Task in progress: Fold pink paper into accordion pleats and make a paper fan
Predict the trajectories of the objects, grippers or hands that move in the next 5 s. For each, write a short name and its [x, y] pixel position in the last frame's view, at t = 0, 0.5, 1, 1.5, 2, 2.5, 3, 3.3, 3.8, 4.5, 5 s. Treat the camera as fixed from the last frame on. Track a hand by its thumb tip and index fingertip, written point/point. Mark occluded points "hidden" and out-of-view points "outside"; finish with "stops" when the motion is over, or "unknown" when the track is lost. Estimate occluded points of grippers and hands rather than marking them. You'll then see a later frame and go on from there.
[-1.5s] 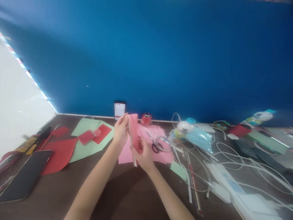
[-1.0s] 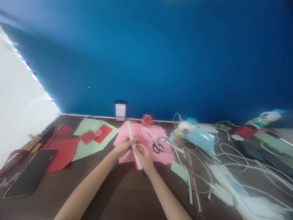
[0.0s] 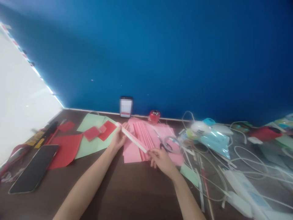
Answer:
pleated pink paper with pale tape strips: [133, 139] [135, 142] [135, 143] [155, 126] [153, 127] [146, 125] [145, 126] [148, 125] [157, 129] [117, 131] [131, 131]
left hand: [120, 125]/[124, 121] [123, 126]/[126, 122] [121, 126]/[124, 122] [142, 144]/[144, 140] [146, 150]/[147, 150] [145, 149]/[147, 150] [145, 149]/[146, 151] [146, 150]/[147, 150] [145, 153]/[146, 153] [109, 151]/[110, 151] [130, 161]/[132, 161]
right hand: [148, 151]/[149, 157] [144, 151]/[146, 145] [148, 151]/[149, 153] [149, 145]/[151, 147] [149, 146]/[150, 145] [148, 149]/[144, 144] [149, 149]/[145, 145] [151, 147]/[149, 144] [190, 126]/[187, 123] [183, 148]/[173, 145] [128, 156]/[127, 148]

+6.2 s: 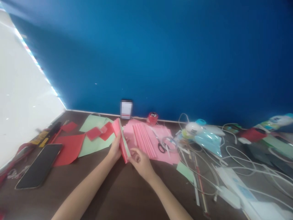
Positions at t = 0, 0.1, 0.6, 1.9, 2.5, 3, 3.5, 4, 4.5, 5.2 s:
pleated pink paper with pale tape strips: [122, 141] [122, 140] [123, 144] [127, 147] [128, 150] [129, 155] [128, 152] stops
pleated pink paper with pale tape strips: [144, 141] [144, 141] [141, 141] [136, 145] [135, 148] [137, 153] [144, 155] [142, 154] [146, 150] [146, 148]
left hand: [121, 132]/[123, 133] [122, 132]/[123, 133] [123, 134]/[126, 134] [128, 139]/[131, 139] [130, 141]/[133, 141] [133, 143]/[136, 146] [132, 142]/[135, 144] [130, 141]/[134, 142] [132, 142]/[136, 143] [133, 143]/[135, 144]
right hand: [130, 157]/[130, 150] [129, 159]/[129, 154] [139, 142]/[148, 139] [140, 143]/[138, 140] [135, 143]/[136, 143] [139, 148]/[138, 148] [143, 148]/[143, 147] [140, 147]/[139, 145] [147, 142]/[146, 145] [143, 146]/[146, 137]

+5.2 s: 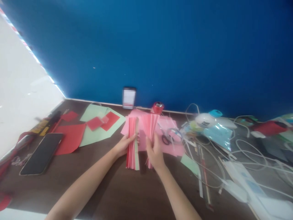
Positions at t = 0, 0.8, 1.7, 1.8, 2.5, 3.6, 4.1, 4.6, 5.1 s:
pleated pink paper with pale tape strips: [133, 143] [131, 141] [133, 144] [133, 144] [140, 132] [132, 144] stops
pleated pink paper with pale tape strips: [151, 141] [152, 139] [144, 144] [145, 144] [153, 140] [152, 147] [151, 144] [152, 143] [147, 143]
right hand: [147, 138]/[150, 129] [152, 136]/[153, 129] [142, 141]/[145, 131] [144, 139]/[146, 131] [152, 135]/[151, 135] [148, 138]/[148, 135] [149, 135]/[148, 134] [149, 136]/[150, 129] [146, 139]/[147, 127]

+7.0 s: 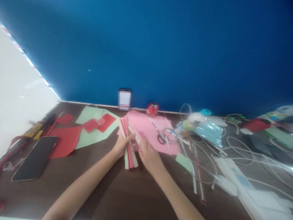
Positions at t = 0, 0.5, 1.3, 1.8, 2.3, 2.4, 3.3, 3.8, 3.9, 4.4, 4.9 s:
pleated pink paper with pale tape strips: [128, 143] [130, 146] [130, 148] [129, 146] [130, 148] [130, 149] [131, 151] [132, 151] [132, 151] [133, 150] [135, 154]
pleated pink paper with pale tape strips: [139, 141] [149, 147] [148, 148] [149, 148] [144, 154] [144, 155] [143, 156] [145, 157] [146, 158] [153, 155] [151, 158]
left hand: [135, 134]/[132, 133] [134, 134]/[136, 136] [136, 135]/[137, 141] [131, 133]/[134, 136] [133, 135]/[135, 138] [134, 136]/[136, 139] [135, 137]/[138, 141] [136, 137]/[139, 141] [136, 137]/[139, 141] [139, 135]/[142, 138] [140, 141]/[143, 141]
right hand: [142, 147]/[138, 141] [150, 140]/[151, 135] [150, 139]/[149, 137] [149, 143]/[152, 136] [146, 143]/[147, 141] [145, 143]/[148, 141] [141, 147]/[144, 148] [142, 149]/[146, 150] [143, 149]/[147, 150] [153, 144]/[155, 147] [149, 149]/[154, 155]

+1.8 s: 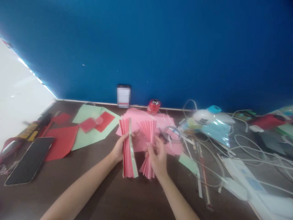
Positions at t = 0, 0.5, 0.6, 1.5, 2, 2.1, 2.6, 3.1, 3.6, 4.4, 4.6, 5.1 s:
pleated pink paper with pale tape strips: [128, 147] [129, 150] [129, 150] [130, 153] [131, 153] [131, 153] [133, 151] [134, 156] stops
pleated pink paper with pale tape strips: [149, 149] [144, 155] [144, 156] [143, 158] [145, 159] [146, 160] [155, 156] [151, 161] [149, 163] stops
left hand: [130, 133]/[133, 137] [133, 135]/[135, 139] [133, 136]/[136, 140] [135, 138]/[137, 142] [135, 138]/[138, 142] [135, 138]/[139, 142] [139, 135]/[142, 138] [140, 142]/[143, 142] [142, 144]/[145, 145] stops
right hand: [149, 143]/[153, 135] [146, 144]/[148, 141] [146, 144]/[148, 142] [141, 148]/[145, 149] [142, 151]/[147, 151] [143, 150]/[147, 151] [154, 145]/[156, 148] [150, 151]/[156, 157] [147, 152]/[152, 159] [146, 152]/[149, 157] stops

